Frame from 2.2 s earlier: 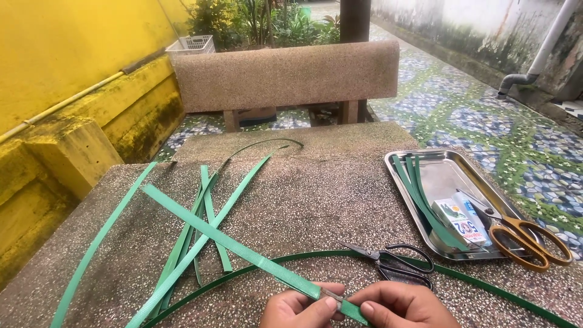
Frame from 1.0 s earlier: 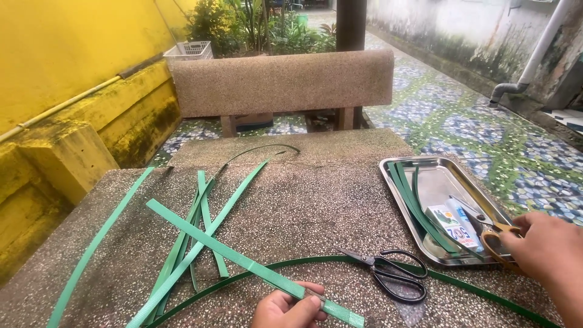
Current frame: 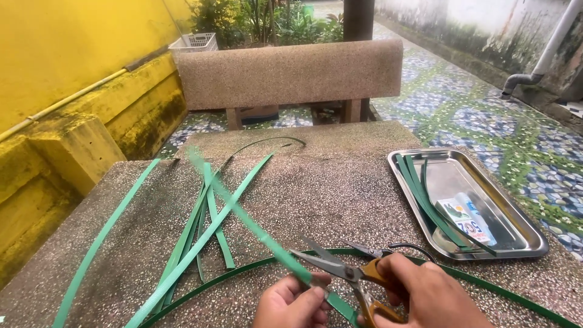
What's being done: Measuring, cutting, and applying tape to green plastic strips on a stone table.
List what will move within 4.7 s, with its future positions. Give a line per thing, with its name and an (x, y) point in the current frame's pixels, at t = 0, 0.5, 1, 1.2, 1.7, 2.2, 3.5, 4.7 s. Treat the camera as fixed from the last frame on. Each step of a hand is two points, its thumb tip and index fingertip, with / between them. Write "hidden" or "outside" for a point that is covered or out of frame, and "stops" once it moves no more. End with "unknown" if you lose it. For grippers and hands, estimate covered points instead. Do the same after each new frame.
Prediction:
green plastic strip with metal clip: (271, 244) (273, 230) (270, 220) (281, 217) (282, 218) (302, 215) (298, 208) (309, 210)
orange-handled scissors: (357, 275) (356, 292) (355, 290) (358, 296) (357, 300) (361, 304) (363, 313) (365, 311)
left hand: (322, 296)/(332, 285) (318, 283)/(317, 290) (316, 278)/(313, 286) (320, 280)/(316, 287) (320, 280)/(321, 285) (329, 286)/(333, 282) (343, 305)/(335, 278) (329, 295)/(340, 275)
right hand: (373, 313)/(388, 288) outside/(370, 284) (380, 310)/(369, 282) (367, 312)/(376, 281) (363, 308)/(371, 294) (366, 313)/(363, 296) (364, 322)/(384, 316) (362, 321)/(383, 318)

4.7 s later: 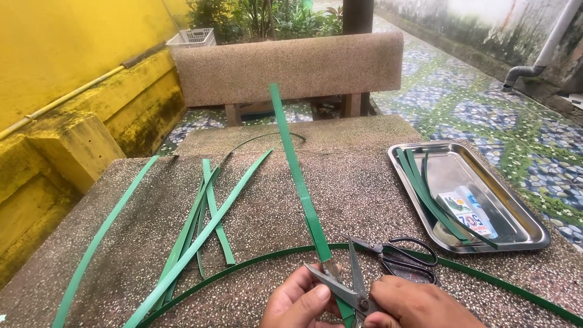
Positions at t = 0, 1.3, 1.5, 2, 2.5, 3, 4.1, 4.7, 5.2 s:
green plastic strip with metal clip: (308, 205) (285, 208) (284, 215) (279, 214) (286, 214) (275, 217) (270, 214) (255, 207) (260, 216)
left hand: (328, 289)/(339, 270) (326, 282)/(333, 276) (326, 281)/(333, 276) (326, 280)/(330, 275) (327, 280)/(331, 272) (326, 281)/(330, 276) (328, 282)/(329, 274) (315, 275)/(316, 251) (298, 265)/(317, 263)
right hand: (362, 315)/(383, 312) (360, 323)/(387, 319) (361, 324)/(387, 320) (361, 322)/(383, 320) (362, 323)/(382, 323) (363, 322)/(386, 325) (364, 321)/(380, 325) (369, 321)/(385, 326) (365, 319)/(392, 324)

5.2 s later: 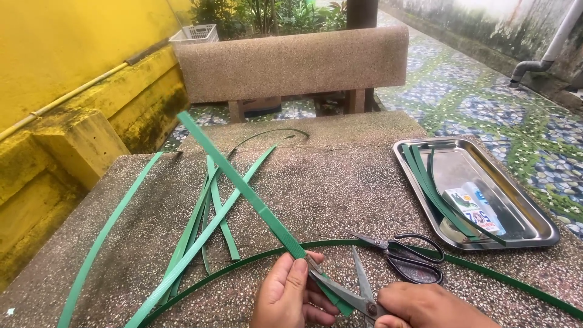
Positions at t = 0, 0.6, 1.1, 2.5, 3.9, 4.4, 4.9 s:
green plastic strip with metal clip: (264, 212) (292, 216) (292, 216) (295, 214) (325, 204) (287, 219) (291, 219)
orange-handled scissors: (373, 309) (374, 307) (374, 307) (381, 286) (381, 300) (373, 310) (374, 314)
left hand: (303, 261)/(322, 260) (335, 295)/(334, 264) (339, 295)/(340, 300) (337, 292)/(328, 304) (307, 278)/(331, 278) (317, 284)/(333, 266) (318, 286)/(332, 278)
right hand: (371, 316)/(398, 321) (373, 318)/(394, 322) (372, 319)/(400, 324) (383, 296)/(395, 299) (383, 310)/(397, 308) (373, 315)/(402, 319) (383, 327)/outside

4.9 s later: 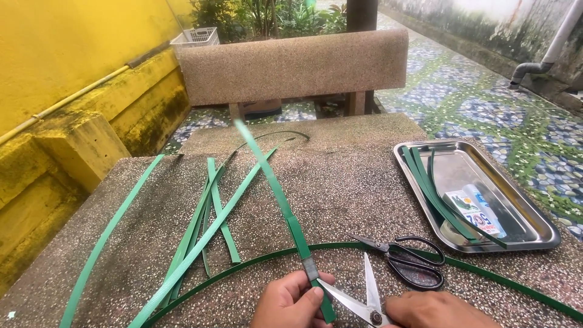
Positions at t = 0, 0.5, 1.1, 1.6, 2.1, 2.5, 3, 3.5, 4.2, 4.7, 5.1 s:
green plastic strip with metal clip: (292, 221) (287, 223) (316, 188) (342, 201) (335, 204) (356, 210) (380, 265) (401, 263) (404, 247) (413, 247) (437, 257)
orange-handled scissors: (375, 317) (372, 318) (382, 305) (388, 295) (383, 268) (395, 280) (403, 295) (411, 290) (391, 290) stops
left hand: (320, 289)/(334, 280) (320, 291)/(333, 286) (302, 280)/(326, 262) (306, 276)/(314, 267) (337, 282)/(348, 281) (325, 292)/(324, 271) (338, 312)/(327, 316) (339, 325)/(329, 327) outside (345, 325)/outside outside
right hand: outside outside (382, 314)/(410, 321) (385, 310)/(395, 310) (380, 296)/(367, 272) (383, 303)/(377, 294) (381, 311)/(391, 281) (392, 305)/(374, 285) (374, 301)/(376, 311) stops

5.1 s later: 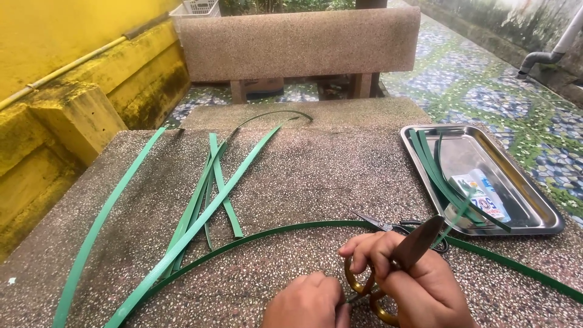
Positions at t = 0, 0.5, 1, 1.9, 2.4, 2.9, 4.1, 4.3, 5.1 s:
green plastic strip with metal clip: (441, 237) (412, 290) (416, 308) (487, 299) (497, 291) (511, 286) (399, 308) (401, 308) (379, 285)
orange-handled scissors: (394, 264) (439, 257) (437, 259) (410, 285) (420, 284) (426, 278) (503, 204) (474, 225) (503, 272)
left hand: (345, 308)/(334, 307) (366, 307)/(345, 297) (358, 316)/(344, 306) (355, 315)/(343, 308) (358, 314)/(342, 309) (359, 316)/(345, 310) (343, 293)/(337, 284) (340, 298)/(334, 282) (346, 290)/(336, 276)
right hand: (381, 276)/(382, 284) (412, 259)/(420, 274) (409, 267)/(412, 275) (391, 292)/(397, 303) (403, 295)/(407, 305) (403, 275)/(417, 293) (492, 215)/(470, 223) (471, 241)/(476, 254) (387, 284)/(387, 267)

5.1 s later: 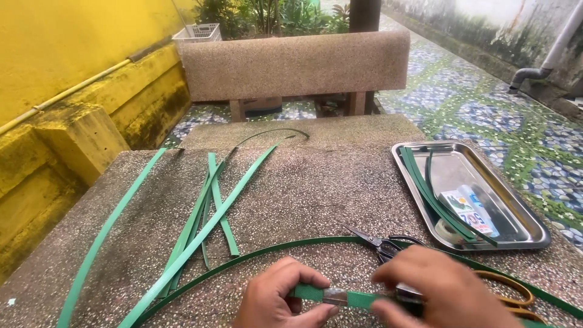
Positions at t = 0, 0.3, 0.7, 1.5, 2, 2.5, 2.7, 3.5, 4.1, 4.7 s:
green plastic strip with metal clip: (369, 301) (423, 307) (418, 304) (419, 301) (422, 300) (421, 301) (399, 294) (373, 276) stops
left hand: (337, 307)/(327, 293) (345, 308)/(336, 290) (340, 303)/(334, 291) (341, 285)/(314, 289) (322, 277)/(327, 302) (318, 289)/(325, 291) (310, 284)/(320, 286) (304, 285)/(314, 281) (319, 293)/(322, 283) (320, 293)/(322, 281)
right hand: (377, 300)/(378, 283) (356, 307)/(357, 293) (355, 302)/(355, 288) (361, 293)/(354, 279) (356, 298)/(355, 287) (363, 299)/(361, 284) (368, 301)/(367, 284) (378, 279)/(380, 274) stops

